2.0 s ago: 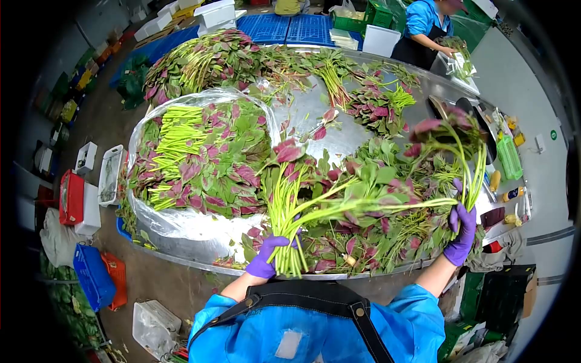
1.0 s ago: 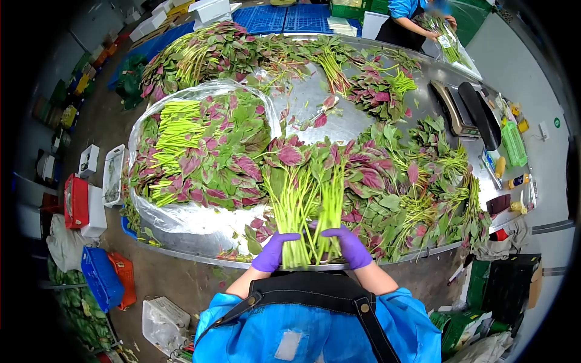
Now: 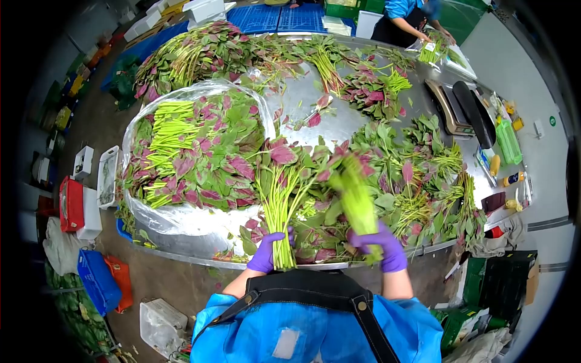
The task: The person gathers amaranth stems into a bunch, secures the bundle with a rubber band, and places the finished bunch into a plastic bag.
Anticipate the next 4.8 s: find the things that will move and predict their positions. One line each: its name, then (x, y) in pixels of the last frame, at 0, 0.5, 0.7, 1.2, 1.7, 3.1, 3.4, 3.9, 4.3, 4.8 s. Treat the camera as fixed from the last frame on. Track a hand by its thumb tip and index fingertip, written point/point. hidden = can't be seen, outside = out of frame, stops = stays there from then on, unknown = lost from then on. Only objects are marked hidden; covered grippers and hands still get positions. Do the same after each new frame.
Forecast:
bunch of amaranth stems: (280, 198) (279, 197) (288, 199) (279, 202) (273, 202) (279, 192) (283, 189) (291, 187) (288, 199) (278, 201)
bunch of amaranth stems: (356, 195) (362, 175) (321, 188) (317, 195) (332, 195) (396, 43) (356, 90) (361, 110) stops
left hand: (281, 235)/(291, 229) (284, 235)/(293, 219) (298, 233)/(308, 229) (278, 233)/(296, 227) (283, 231)/(286, 224) (288, 230)/(291, 226) (299, 224)/(299, 217) (305, 216)/(311, 204) (288, 230)/(300, 219) (275, 232)/(293, 221)
right hand: (360, 240)/(352, 233) (358, 216)/(352, 197) (309, 239)/(304, 233) (321, 232)/(308, 230) (334, 238)/(327, 224) (436, 86)/(425, 80) (399, 123)/(391, 115) (385, 129)/(381, 113) (308, 228)/(304, 221) (301, 226)/(297, 216)

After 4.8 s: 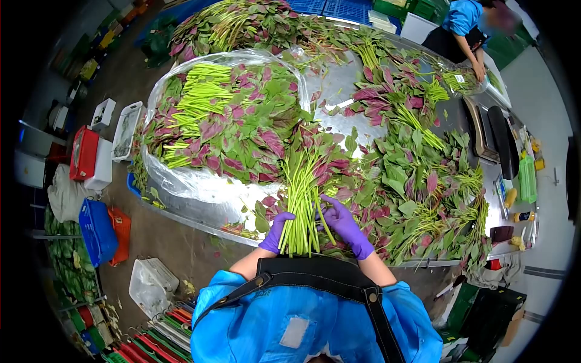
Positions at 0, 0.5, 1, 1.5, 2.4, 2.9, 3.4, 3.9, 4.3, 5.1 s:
bunch of amaranth stems: (304, 183) (306, 184) (304, 185) (304, 184) (312, 183) (310, 186) (313, 184) (312, 184) (313, 188) (320, 186)
left hand: (295, 215)/(314, 206) (293, 216)/(314, 207) (293, 215)/(316, 203) (300, 223)/(314, 217) (316, 226)/(316, 211) (309, 232)/(316, 224) (311, 232)/(311, 211) (312, 238)/(314, 215) (315, 238)/(316, 218) (319, 236)/(319, 213)
right hand: (322, 213)/(319, 202) (317, 220)/(320, 218) (332, 207)/(337, 192) (335, 253)/(331, 249) (331, 217)/(330, 204) (320, 205)/(328, 185) (331, 196)/(340, 184) (311, 201)/(315, 186) (323, 222)/(321, 218) (340, 199)/(341, 196)

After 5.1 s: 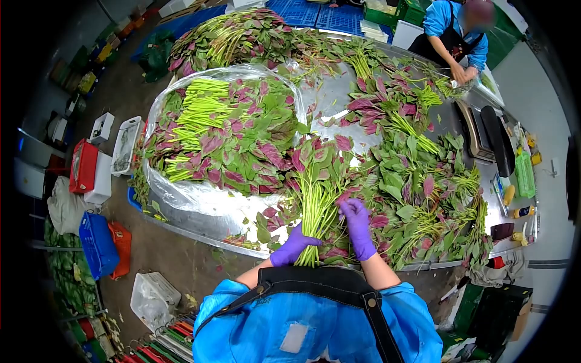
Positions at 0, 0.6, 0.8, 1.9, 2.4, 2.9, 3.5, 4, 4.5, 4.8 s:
bunch of amaranth stems: (319, 195) (320, 194) (316, 196) (310, 193) (316, 193) (312, 194) (317, 194) (315, 194) (318, 195) (331, 195)
right hand: (338, 206)/(340, 204) (316, 227)/(318, 220) (323, 265)/(320, 261) (325, 232)/(324, 227) (314, 226)/(326, 223) (316, 192)/(317, 188) (327, 186)/(332, 177) (346, 206)/(349, 204) (348, 252)/(348, 246) (319, 218)/(324, 198)

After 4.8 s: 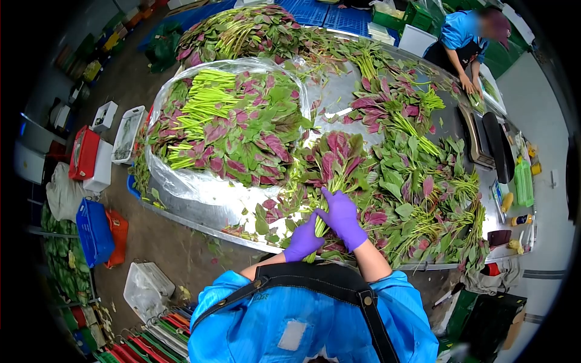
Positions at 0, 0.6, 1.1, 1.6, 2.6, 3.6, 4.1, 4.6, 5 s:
right hand: (319, 210)/(325, 191) (334, 223)/(329, 219) (330, 194)/(336, 195) (334, 218)/(337, 204) (349, 206)/(355, 205) (323, 204)/(332, 199) (328, 218)/(331, 222) (370, 186)/(372, 183) (338, 235)/(335, 228)

